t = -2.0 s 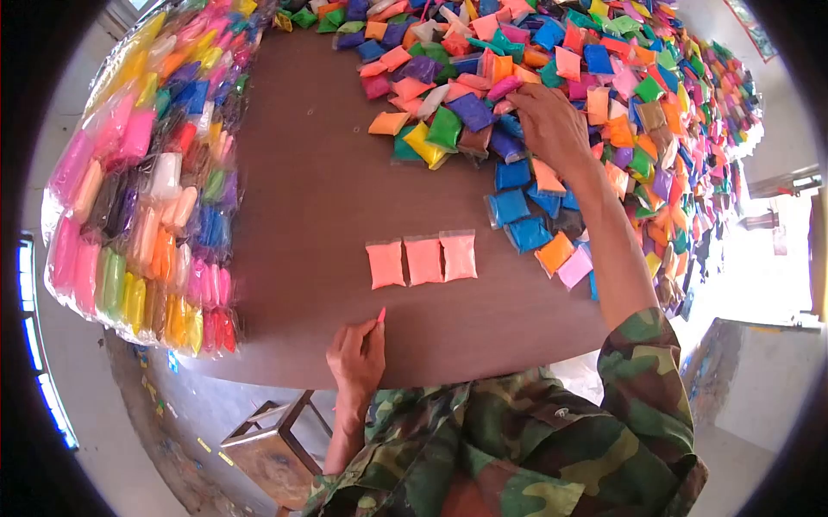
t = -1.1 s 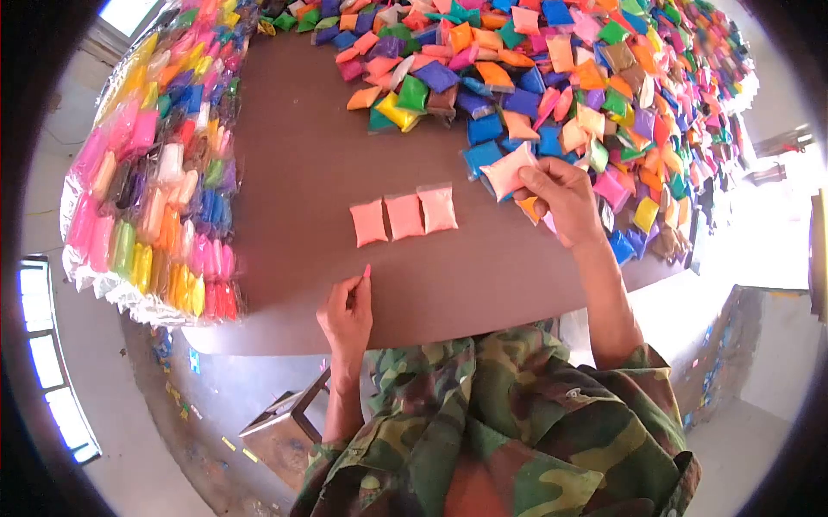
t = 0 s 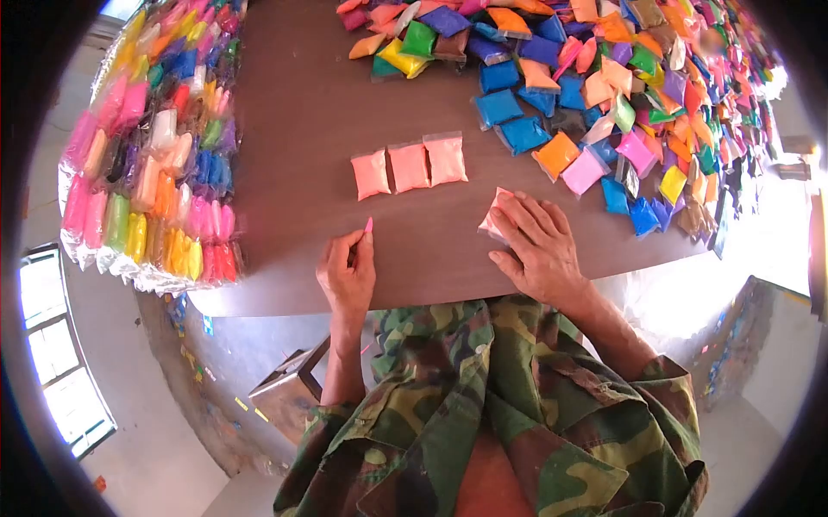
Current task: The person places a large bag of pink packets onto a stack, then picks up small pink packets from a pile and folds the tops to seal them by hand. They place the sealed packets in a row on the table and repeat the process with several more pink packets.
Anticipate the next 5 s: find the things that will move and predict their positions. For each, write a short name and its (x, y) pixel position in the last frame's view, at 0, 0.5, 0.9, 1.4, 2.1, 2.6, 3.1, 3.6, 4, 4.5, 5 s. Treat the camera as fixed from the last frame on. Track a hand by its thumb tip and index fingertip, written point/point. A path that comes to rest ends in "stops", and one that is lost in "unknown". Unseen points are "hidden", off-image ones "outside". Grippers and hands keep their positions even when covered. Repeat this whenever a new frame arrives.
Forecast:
small pink packet: (501, 215) (506, 229) (506, 224) (510, 230) (518, 229) (524, 231) (516, 233) (515, 235) stops
thin pink stick tool: (369, 226) (417, 229) (485, 222) hidden hidden hidden hidden (489, 212) (492, 213) (486, 208) (493, 220)
left hand: (366, 233)/(361, 233) (410, 241)/(404, 236) (479, 230)/(475, 225) (487, 234)/(484, 234) (506, 229)/(504, 227) (516, 218)/(512, 219) (501, 215)/(493, 215) (484, 220)/(477, 222) (485, 217)/(477, 221) (481, 216)/(473, 218) (486, 230)/(481, 231)
right hand: (497, 253)/(498, 211) (507, 261)/(504, 228) (502, 256)/(503, 225) (511, 261)/(510, 241) (509, 261)/(514, 243) (515, 259)/(523, 245) (513, 259)/(520, 246) (511, 261)/(519, 245) (515, 253)/(519, 247) (519, 249)/(525, 241) (524, 244)/(523, 239)

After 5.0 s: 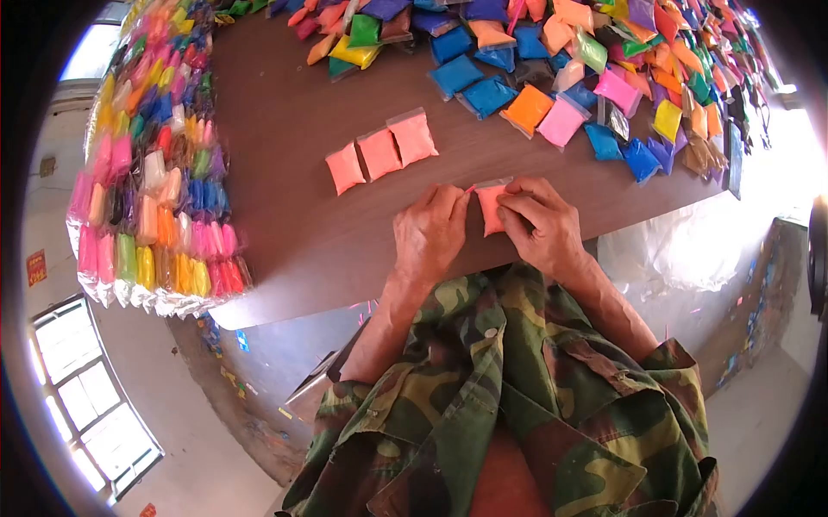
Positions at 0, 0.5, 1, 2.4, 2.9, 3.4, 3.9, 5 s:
thin pink stick tool: (470, 190) (449, 202) (454, 208) hidden (516, 188) (440, 193) (414, 202) (400, 205)
left hand: (465, 201)/(459, 203) (449, 211)/(444, 211) (450, 221)/(445, 228) (494, 208)/(488, 207) (510, 192)/(499, 189) (431, 199)/(425, 201) (410, 210)/(404, 211) (397, 216)/(391, 217)
right hand: (507, 209)/(503, 203) (503, 205)/(506, 201) (501, 201)/(507, 200) (509, 233)/(505, 220) (509, 231)/(505, 220) (500, 232)/(493, 201) (494, 246)/(491, 203) (491, 242)/(492, 201)

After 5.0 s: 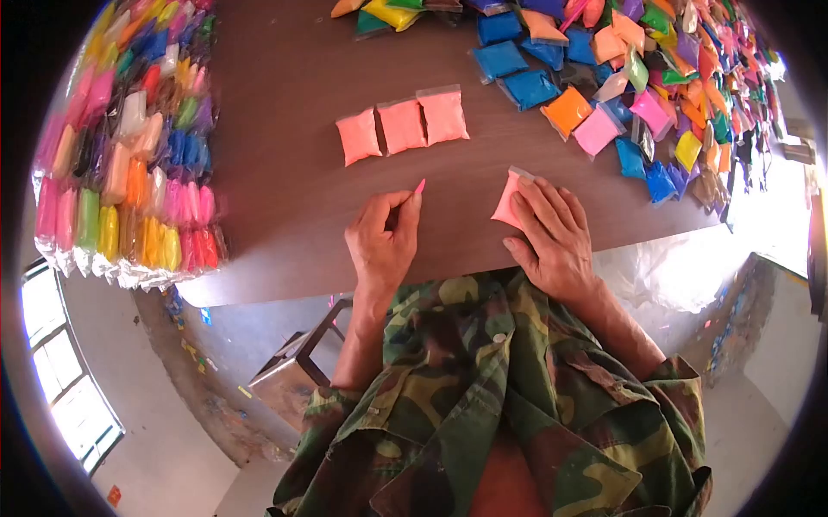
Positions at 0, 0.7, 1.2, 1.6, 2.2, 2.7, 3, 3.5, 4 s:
small pink packet: (515, 199) (518, 194) (496, 166) (370, 129) (360, 135) (353, 137) stops
thin pink stick tool: (419, 187) (418, 189) (330, 200) stops
left hand: (413, 199)/(406, 199) (413, 197)/(405, 196) (329, 209)/(324, 213) stops
right hand: (512, 241)/(520, 198) (516, 240)/(523, 200) (500, 196)/(493, 175) (378, 159)/(362, 136) (365, 162)/(346, 138) (358, 163)/(336, 132) outside outside (510, 88)/(512, 86)

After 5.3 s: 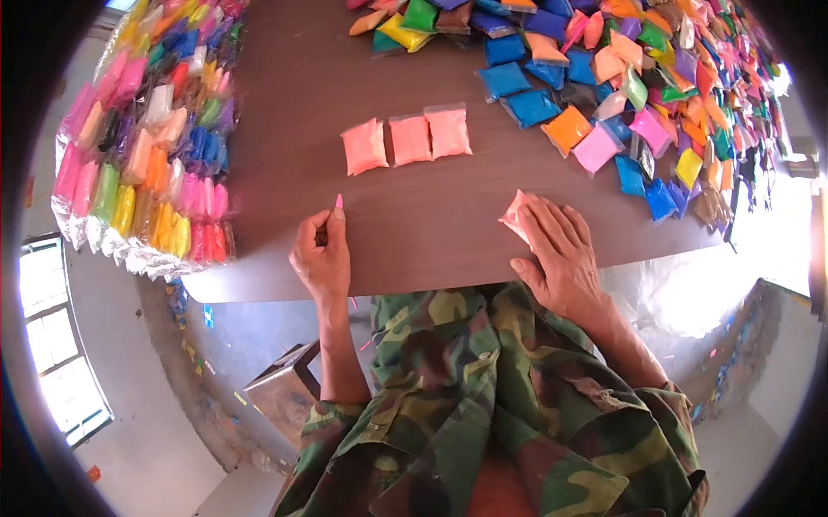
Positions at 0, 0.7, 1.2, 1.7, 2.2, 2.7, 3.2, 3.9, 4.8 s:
small pink packet: (521, 216) (520, 220) (516, 251) (519, 247) (521, 244) (522, 237) (522, 236) (525, 232) (524, 229)
right hand: (515, 264)/(530, 206) (520, 268)/(524, 221) (533, 254)/(528, 229) (528, 230)/(529, 221) (526, 252)/(532, 220) (507, 286)/(517, 242) (513, 283)/(519, 238) (517, 287)/(523, 244) (509, 284)/(513, 240)

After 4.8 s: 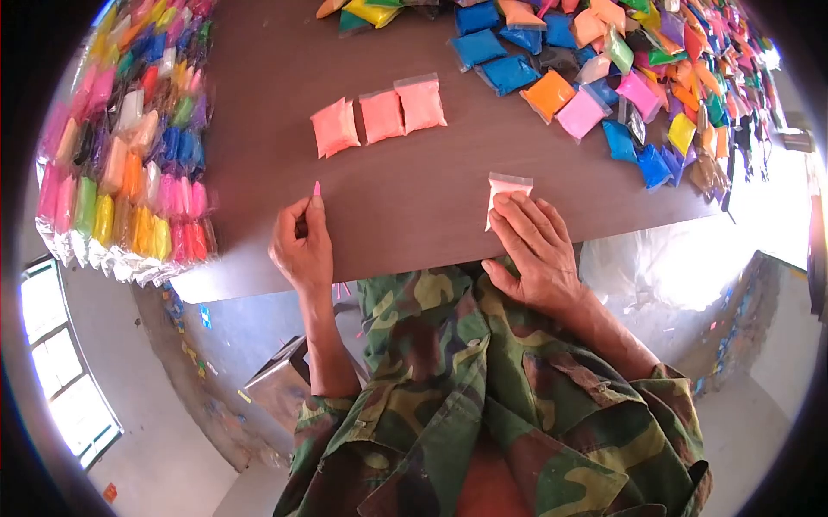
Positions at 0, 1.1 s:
thin pink stick tool: (317, 189) (479, 177)
left hand: (313, 198)/(309, 201) (461, 203)/(468, 194)
right hand: (496, 260)/(496, 214) (503, 241)/(508, 220)

